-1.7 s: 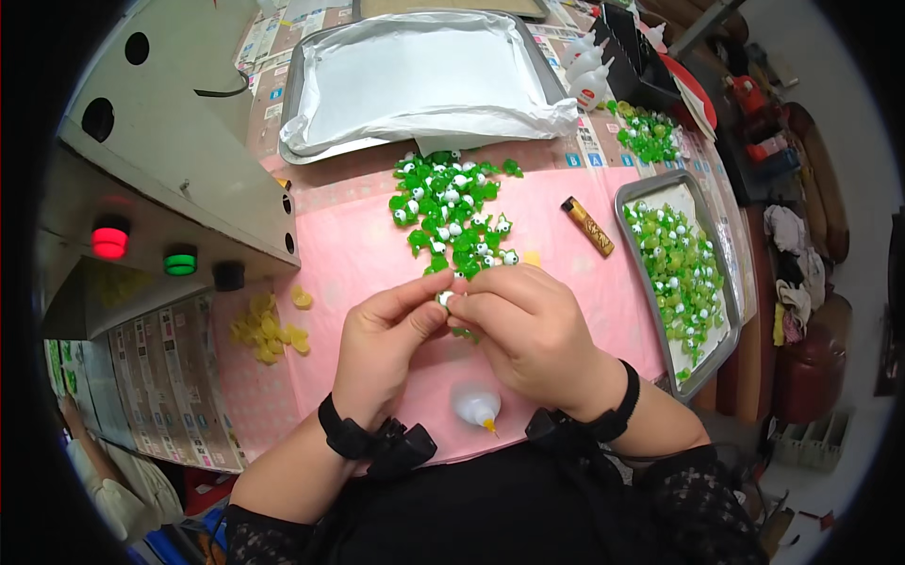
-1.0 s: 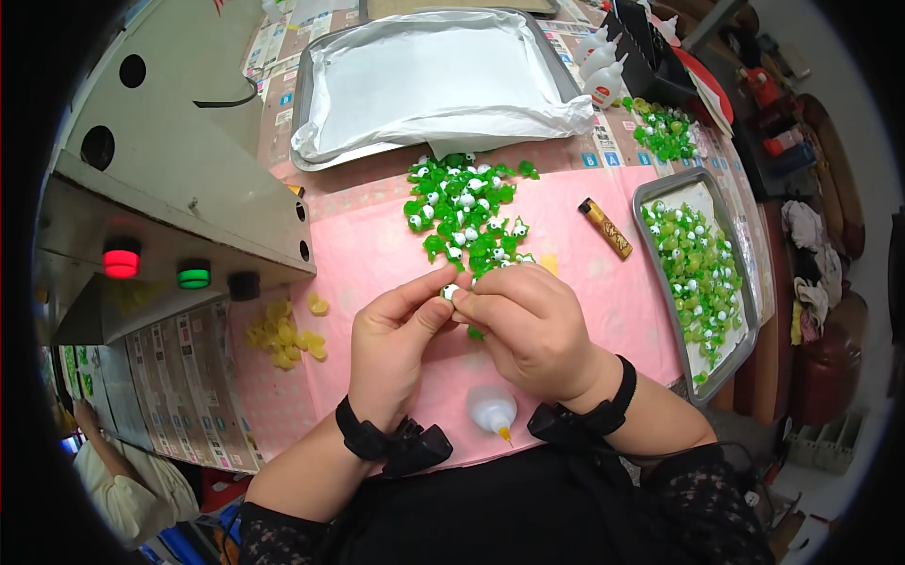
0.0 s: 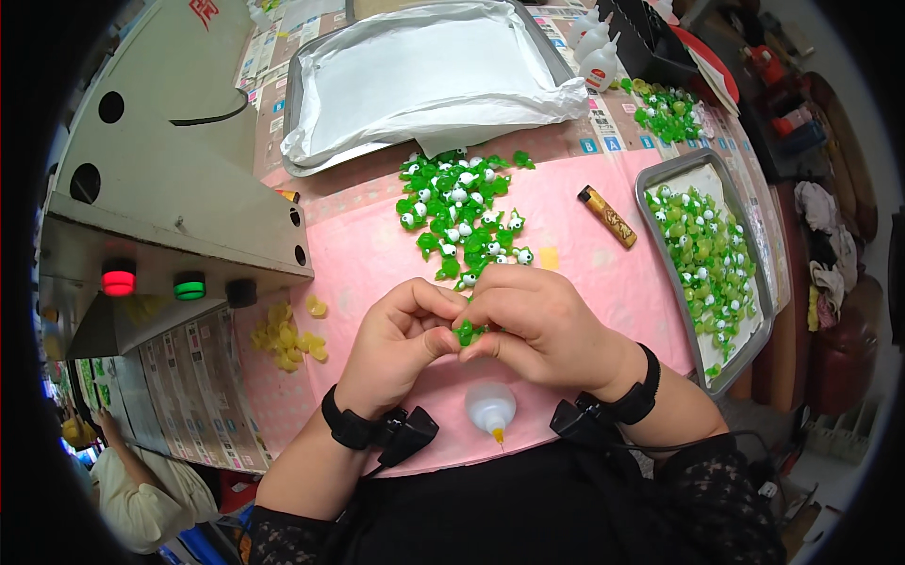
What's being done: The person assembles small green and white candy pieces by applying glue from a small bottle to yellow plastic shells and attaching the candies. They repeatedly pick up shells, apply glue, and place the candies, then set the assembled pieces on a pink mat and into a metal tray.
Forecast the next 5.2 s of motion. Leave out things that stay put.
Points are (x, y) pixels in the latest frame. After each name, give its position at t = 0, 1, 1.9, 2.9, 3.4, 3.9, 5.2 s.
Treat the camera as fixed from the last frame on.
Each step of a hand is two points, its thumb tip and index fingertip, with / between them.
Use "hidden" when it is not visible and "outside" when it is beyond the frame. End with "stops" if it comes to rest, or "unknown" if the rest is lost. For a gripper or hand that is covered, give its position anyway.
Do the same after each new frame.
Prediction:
right hand: (473, 348)/(477, 330) (473, 362)/(485, 336) (473, 358)/(476, 339) (474, 359)/(478, 338) (477, 364)/(490, 338) (475, 363)/(486, 339) (470, 335)/(457, 306)

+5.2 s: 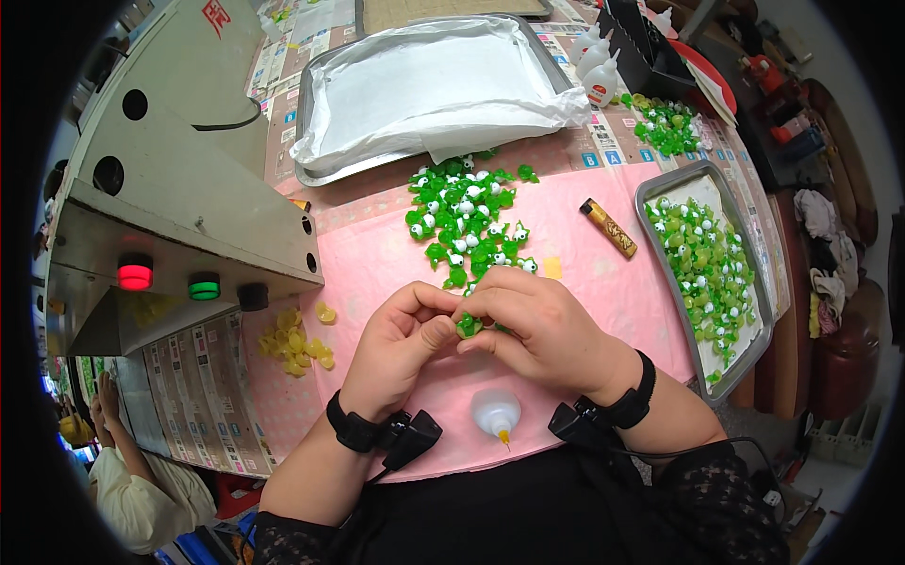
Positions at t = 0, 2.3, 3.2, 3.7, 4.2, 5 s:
small glue bottle with yellow nozzle: (495, 414) (535, 352) (532, 353) (531, 354) (555, 324) (530, 349)
green and white candy with yellow shell: (468, 325) (446, 387) (448, 388) (447, 388) (418, 369) (388, 364)
left hand: (449, 316)/(457, 302) (438, 395)/(445, 366) (439, 396)/(447, 368) (439, 396)/(447, 369) (404, 374)/(415, 351) (366, 356)/(364, 353)
right hand: (476, 342)/(463, 314) (531, 357)/(540, 326) (523, 360)/(534, 329) (522, 362)/(533, 332) (567, 318)/(560, 296) (514, 380)/(507, 329)

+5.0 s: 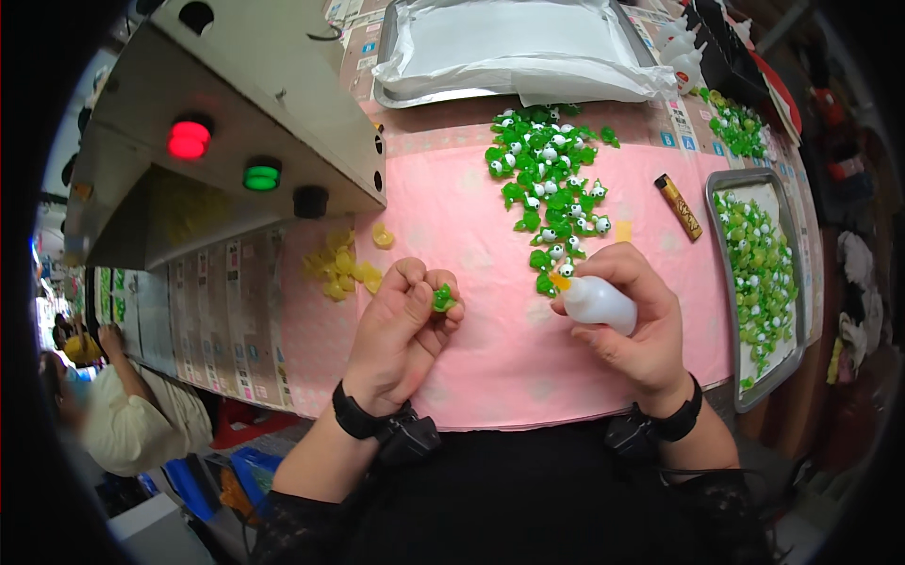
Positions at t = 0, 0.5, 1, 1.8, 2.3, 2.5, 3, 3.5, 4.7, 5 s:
small glue bottle with yellow nozzle: (598, 304) (516, 391) stops
green and white candy with yellow shell: (443, 298) (445, 299) (471, 307) (520, 312) (521, 314) (522, 313) (523, 315) (523, 316) (539, 321) (539, 319)
left hand: (422, 284)/(418, 282) (424, 281)/(421, 286) (455, 289)/(446, 290) (508, 296)/(493, 290) (510, 298)/(490, 294) (510, 297)/(492, 293) (512, 299)/(493, 294) (513, 300)/(494, 295) (524, 314)/(521, 289) (367, 243)/(379, 212)
right hand: (575, 335)/(579, 278) (528, 400)/(510, 374) (551, 372)/(551, 334) (568, 312)/(567, 295) (562, 311)/(558, 296) (562, 312)/(558, 298) (559, 316)/(555, 298) (560, 316)/(555, 297) (551, 326)/(549, 309) (557, 324)/(557, 315)

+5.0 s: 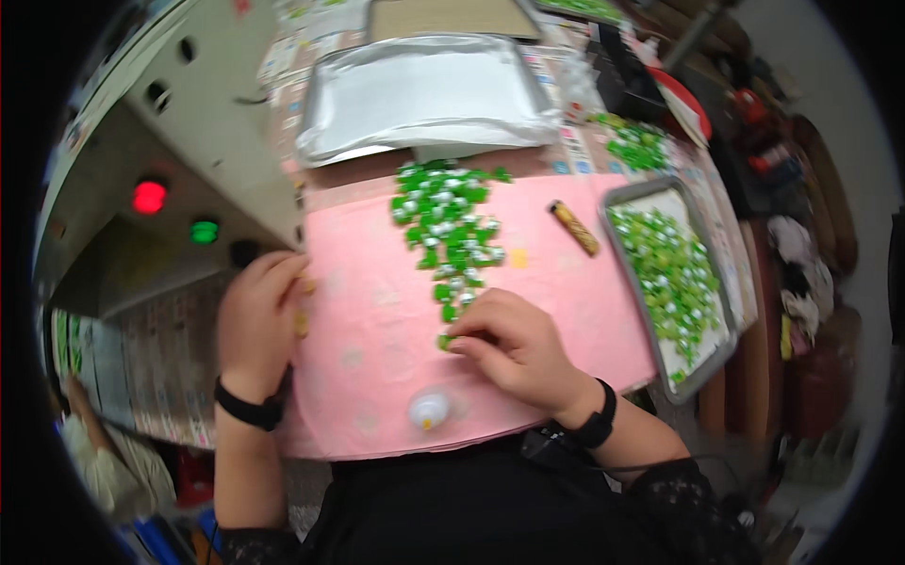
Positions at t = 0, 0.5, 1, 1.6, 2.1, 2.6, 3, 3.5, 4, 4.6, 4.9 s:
small glue bottle with yellow nozzle: (428, 410) (428, 410) (428, 410) (428, 410) (431, 406) (456, 316) (479, 339) (516, 314) (495, 357) (486, 364) (492, 357)
green and white candy with yellow shell: (445, 342) (653, 257) hidden hidden hidden hidden hidden hidden hidden hidden hidden
yellow plastic shell: hidden hidden hidden hidden (349, 357) (382, 350) (408, 352) (413, 357) (415, 363) stops
pile of assembled green and yellow candies: (669, 280) (669, 280) (688, 295) (687, 310) (687, 296) stops
left hand: (295, 288)/(304, 261) (308, 291)/(314, 280) (292, 296)/(296, 287) (306, 302)/(311, 294) (341, 355)/(350, 334) (366, 351)/(384, 327) (382, 347)/(412, 328) (388, 357)/(413, 333) (393, 366)/(417, 338) stops
right hand: (463, 345)/(461, 337) (660, 261)/(667, 253) (622, 242)/(622, 233) (679, 295)/(682, 275) (446, 435)/(421, 387) (454, 339)/(447, 301) (483, 353)/(474, 309) (513, 334)/(533, 293) (482, 378)/(507, 338) (475, 382)/(499, 342) (480, 374)/(506, 338)

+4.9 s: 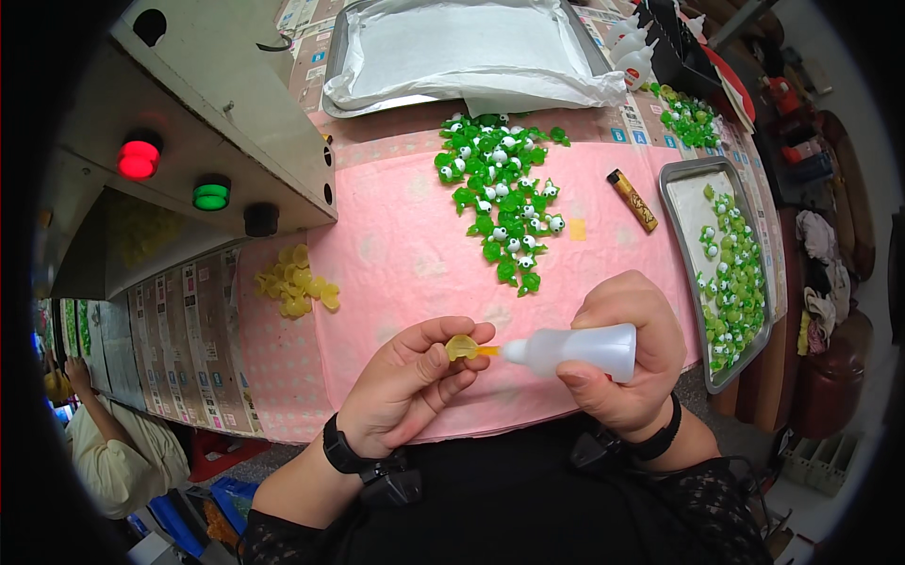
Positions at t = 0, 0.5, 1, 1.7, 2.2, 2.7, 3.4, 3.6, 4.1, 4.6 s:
small glue bottle with yellow nozzle: (574, 352) (581, 352) (567, 344) (500, 382) stops
yellow plastic shell: (461, 347) (462, 349) (462, 351) (435, 303) (429, 309) (466, 293) (475, 311) (477, 316) (484, 330) (489, 341)
green and white candy: (530, 282) (530, 282) (530, 282) (530, 282) (523, 281) (526, 294) (460, 296) (477, 300) (486, 317) (492, 331)
left hand: (437, 349)/(465, 321) (438, 347)/(470, 322) (433, 336)/(479, 331) (408, 303)/(433, 273) (394, 302)/(428, 280) (445, 291)/(468, 259) (449, 290)/(463, 256) (457, 284)/(475, 254) (471, 327)/(464, 315) (475, 338)/(472, 326)
right hand: (550, 366)/(584, 326) (555, 366)/(588, 331) (545, 359)/(573, 320) (516, 397)/(505, 356) (535, 302)/(532, 287) (536, 307)/(528, 284) (484, 314)/(478, 296) (483, 308)/(484, 277) (492, 336)/(498, 314) (494, 353)/(498, 327)

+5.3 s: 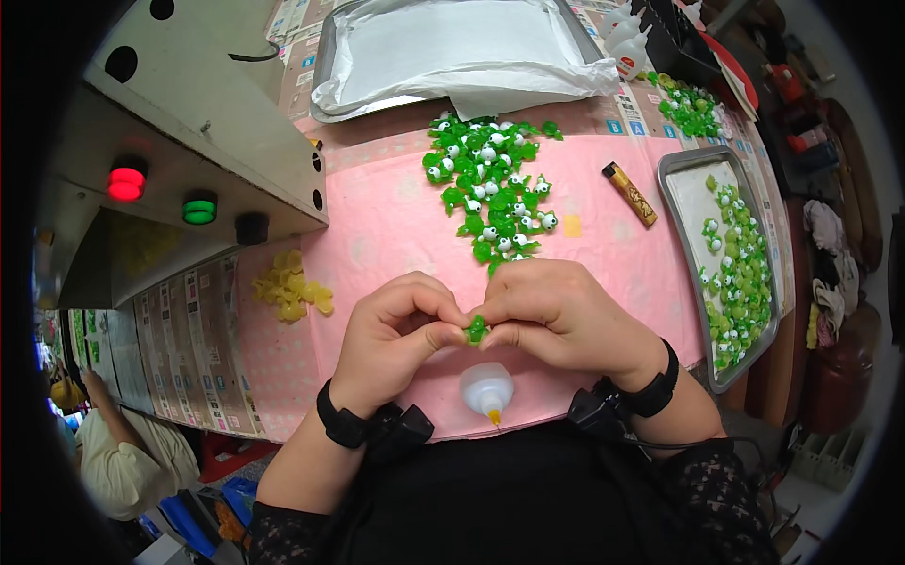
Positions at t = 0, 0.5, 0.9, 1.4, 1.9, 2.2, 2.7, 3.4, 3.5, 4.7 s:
small glue bottle with yellow nozzle: (486, 390) (486, 390) (486, 390) (486, 390) (486, 390) (486, 390) (486, 390) (486, 390) (486, 390) (596, 303)
yellow plastic shell: (475, 339) (479, 344) (473, 324) (476, 330) (475, 328) (478, 329) (519, 307) hidden hidden hidden
green and white candy: (477, 331) (480, 337) (473, 317) (476, 322) (475, 321) (478, 322) (519, 303) hidden hidden hidden
yellow plastic shell: hidden hidden hidden hidden hidden hidden hidden (361, 315) (369, 319) (451, 330)
left hand: (463, 335)/(459, 323) (468, 345)/(462, 335) (462, 326)/(448, 310) (467, 330)/(450, 312) (465, 329)/(452, 313) (465, 330)/(457, 313) (375, 307)/(368, 289) (344, 314)/(351, 295) (356, 313)/(365, 293) (420, 329)/(454, 302)
right hand: (489, 342)/(482, 327) (496, 347)/(495, 335) (481, 337)/(470, 313) (484, 339)/(478, 321) (485, 338)/(481, 320) (486, 336)/(483, 318) (530, 314)/(521, 289) (660, 283)/(667, 244) (623, 322)/(628, 272) (574, 333)/(607, 279)

